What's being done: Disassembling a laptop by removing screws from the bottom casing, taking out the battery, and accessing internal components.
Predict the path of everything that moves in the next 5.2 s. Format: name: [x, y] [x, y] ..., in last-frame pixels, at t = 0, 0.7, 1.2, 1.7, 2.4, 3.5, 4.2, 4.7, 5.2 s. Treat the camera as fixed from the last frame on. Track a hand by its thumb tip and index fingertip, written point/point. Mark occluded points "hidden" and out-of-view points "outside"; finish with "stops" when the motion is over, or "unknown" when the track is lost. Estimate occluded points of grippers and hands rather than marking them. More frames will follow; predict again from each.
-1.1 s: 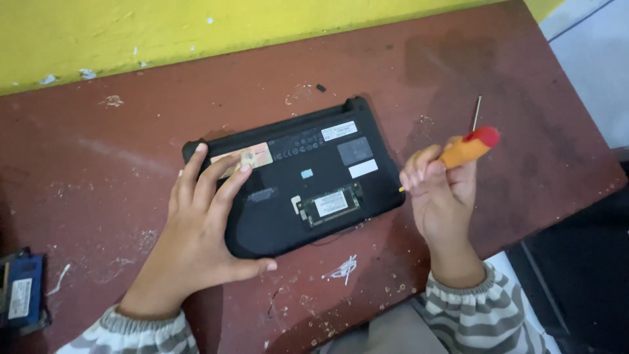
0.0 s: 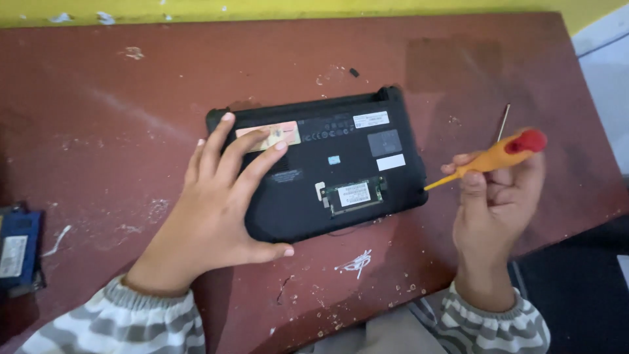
orange screwdriver with red cap: [489, 160] [508, 168] [507, 205] [506, 166] [507, 164] [520, 156] [509, 163] [524, 177] [524, 174]
left hand: [294, 254]/[281, 147] [269, 193]/[266, 135] [225, 174]/[234, 155] [233, 166]/[232, 158] [223, 180]/[224, 149] [313, 248]/[302, 138] [307, 251]/[295, 143] [306, 251]/[297, 145] [308, 253]/[297, 150]
right hand: [475, 170]/[519, 138] [481, 173]/[503, 155] [517, 194]/[480, 202] [484, 174]/[497, 155] [489, 177]/[506, 151] [509, 171]/[515, 137] [501, 177]/[510, 151] [498, 183]/[515, 168] [506, 185]/[529, 152]

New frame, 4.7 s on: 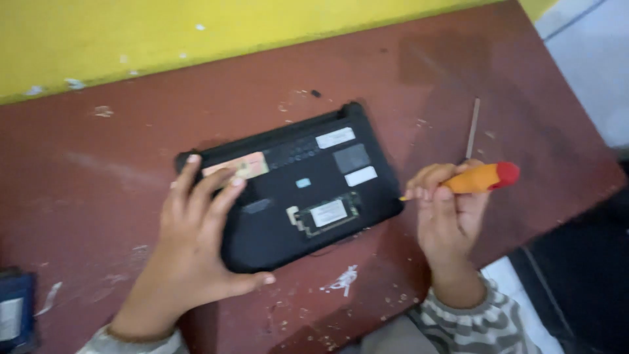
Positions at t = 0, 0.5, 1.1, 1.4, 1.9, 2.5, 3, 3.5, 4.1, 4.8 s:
orange screwdriver with red cap: [468, 181] [469, 177] [454, 171] [475, 186] [458, 175] [493, 176] [462, 208] [439, 204] [438, 185] [437, 181]
left hand: [273, 280]/[243, 182] [275, 282]/[244, 186] [276, 280]/[245, 183] [277, 276]/[247, 179] [279, 273]/[249, 177] [291, 264]/[270, 199] [395, 281]/[393, 262] [49, 302]/[72, 293] outside outside
right hand: [445, 189]/[458, 172] [455, 190]/[470, 154] [448, 185]/[455, 153] [452, 198]/[466, 173] [447, 185]/[449, 165] [488, 188]/[511, 156] [462, 225]/[473, 178] [443, 207]/[459, 175] [420, 178]/[408, 196] [419, 176]/[406, 195]

